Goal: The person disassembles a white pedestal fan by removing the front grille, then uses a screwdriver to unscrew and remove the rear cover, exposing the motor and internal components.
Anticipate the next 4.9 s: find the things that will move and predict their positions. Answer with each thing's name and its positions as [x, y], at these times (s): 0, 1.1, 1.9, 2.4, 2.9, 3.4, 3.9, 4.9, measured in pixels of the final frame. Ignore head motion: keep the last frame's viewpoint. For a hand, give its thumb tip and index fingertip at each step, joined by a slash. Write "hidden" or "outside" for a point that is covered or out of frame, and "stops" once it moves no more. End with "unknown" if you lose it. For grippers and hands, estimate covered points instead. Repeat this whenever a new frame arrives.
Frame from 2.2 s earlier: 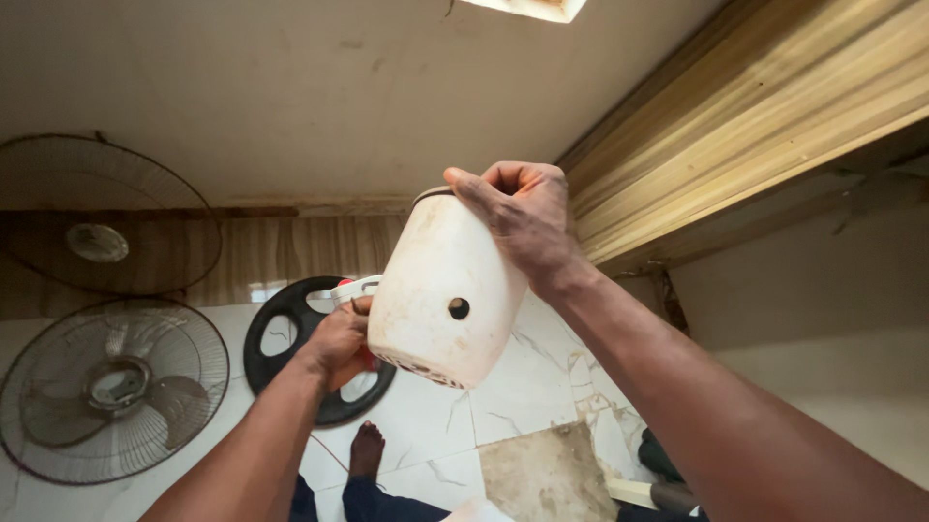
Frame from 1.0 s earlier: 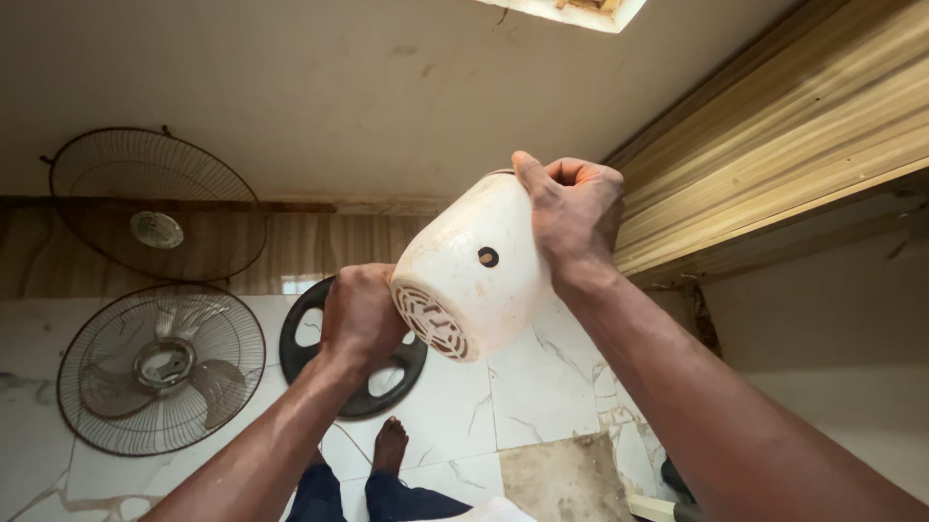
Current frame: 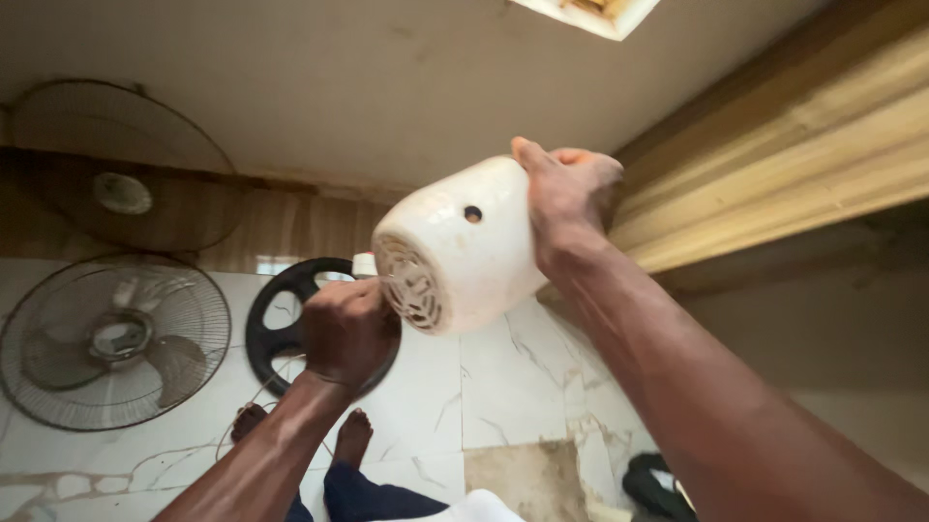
left hand: [391, 297]/[378, 307] [404, 279]/[404, 294] [384, 289]/[394, 290] [389, 286]/[399, 290] [381, 296]/[388, 289] [383, 298]/[387, 288] [391, 279]/[398, 273] [490, 318]/[375, 208]
right hand: [516, 147]/[527, 176] [511, 151]/[524, 191] [507, 146]/[518, 185] [512, 143]/[521, 183] [511, 141]/[523, 187] [517, 142]/[527, 186] [502, 142]/[515, 186] [512, 154]/[486, 190]

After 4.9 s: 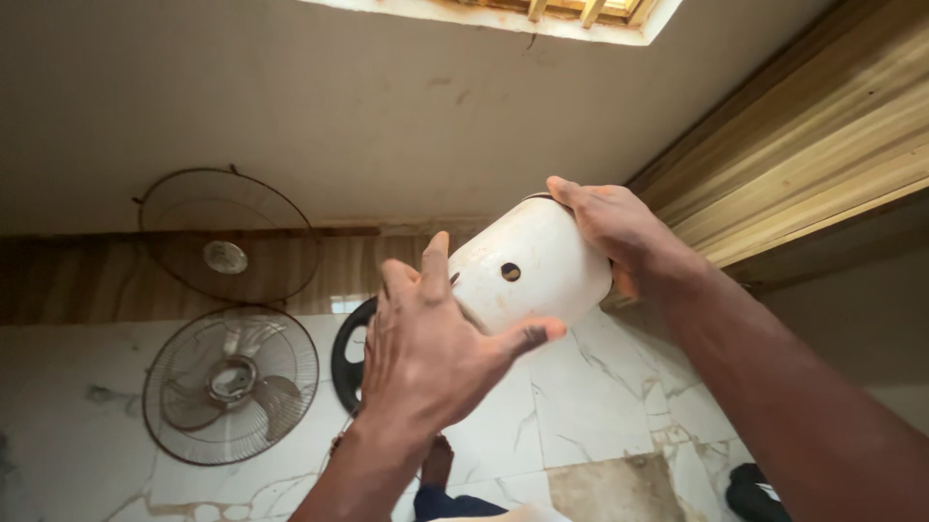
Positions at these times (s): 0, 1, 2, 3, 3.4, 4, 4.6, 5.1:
white plastic rear motor cover: [525, 267] [491, 308] [397, 270] [405, 290] [404, 306] [407, 317] [414, 277] [419, 296]
metal fan motor: hidden [568, 249] [546, 245] [549, 250] [551, 256] [560, 267] [586, 268] [585, 272]
red-handled screwdriver: hidden hidden hidden [355, 377] [351, 379] [339, 389] hidden hidden
left hand: [547, 340]/[430, 245] [468, 383]/[433, 275] [363, 337]/[352, 303] [295, 296]/[355, 340] [353, 336]/[354, 341] [350, 339]/[362, 337] [349, 277]/[353, 264] [350, 298]/[348, 291]
right hand: [553, 181]/[532, 217] [575, 165]/[566, 197] [596, 177]/[586, 204] [583, 175]/[574, 217] [595, 180]/[575, 220] [605, 198]/[579, 223] [630, 195]/[607, 216] [631, 202]/[607, 224]

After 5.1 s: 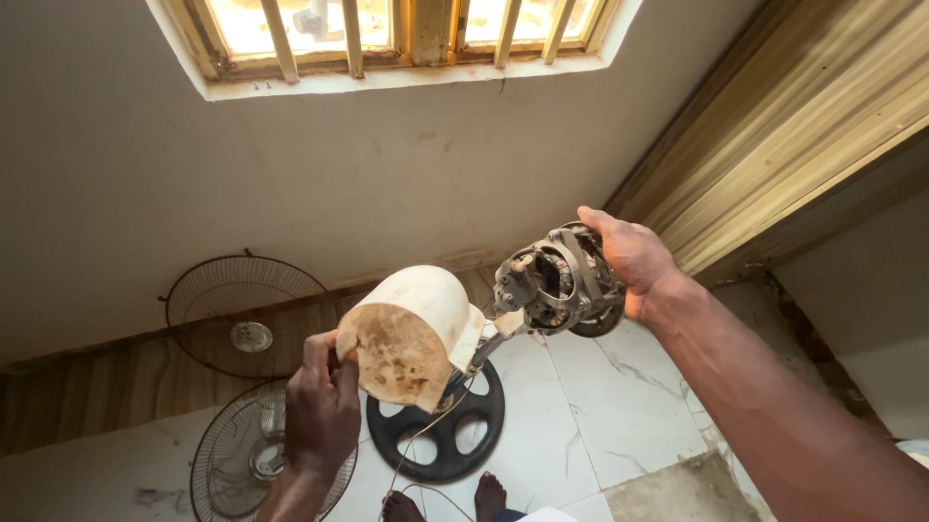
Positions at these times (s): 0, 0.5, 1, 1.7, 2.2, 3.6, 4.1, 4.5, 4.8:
white plastic rear motor cover: [409, 336] [445, 358] [448, 361] [496, 364] stops
metal fan motor: [560, 281] [556, 283] [546, 284] [487, 285] [466, 281] [482, 282] [469, 276] [467, 275] [463, 264]
left hand: [348, 350]/[346, 343] [376, 378]/[386, 377] [363, 350]/[369, 347] [456, 343]/[437, 266] [418, 310]/[419, 250] [422, 268]/[415, 259] [418, 301]/[403, 295] [419, 318]/[400, 308] [404, 301]/[385, 285]
right hand: [587, 208]/[570, 232] [580, 209]/[564, 232] [582, 212]/[557, 236] [543, 347]/[495, 217] [506, 353]/[496, 220] [510, 366]/[550, 220] [532, 340]/[504, 198] [544, 330]/[485, 189] [535, 309]/[483, 204]

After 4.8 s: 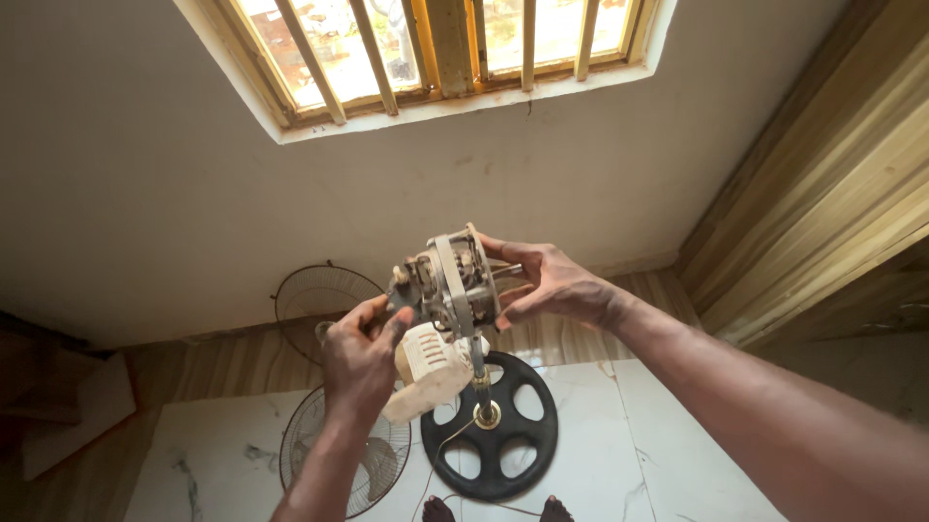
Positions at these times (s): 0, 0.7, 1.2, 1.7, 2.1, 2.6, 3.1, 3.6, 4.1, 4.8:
metal fan motor: [453, 284] [432, 237] [415, 222] [421, 221] [428, 226] [424, 238] [415, 251] [411, 249] [402, 245] [403, 248]
red-handled screwdriver: hidden hidden hidden hidden [337, 279] [341, 266] [347, 261] [344, 268] hidden hidden
left hand: [406, 314]/[397, 302] [391, 252]/[384, 266] [376, 235]/[370, 248] [377, 227]/[376, 232] [380, 227]/[385, 233] [376, 225]/[363, 238] [373, 231]/[375, 229] [371, 210]/[379, 223] [342, 210]/[360, 235] [359, 227]/[354, 251]
right hand: [502, 322]/[470, 234] [476, 261]/[455, 217] [458, 241]/[472, 194] [450, 249]/[460, 220] [431, 265]/[460, 230] [427, 274]/[452, 240] [445, 246]/[451, 216] [444, 247]/[449, 231] [435, 243]/[444, 232] [437, 254]/[441, 253]

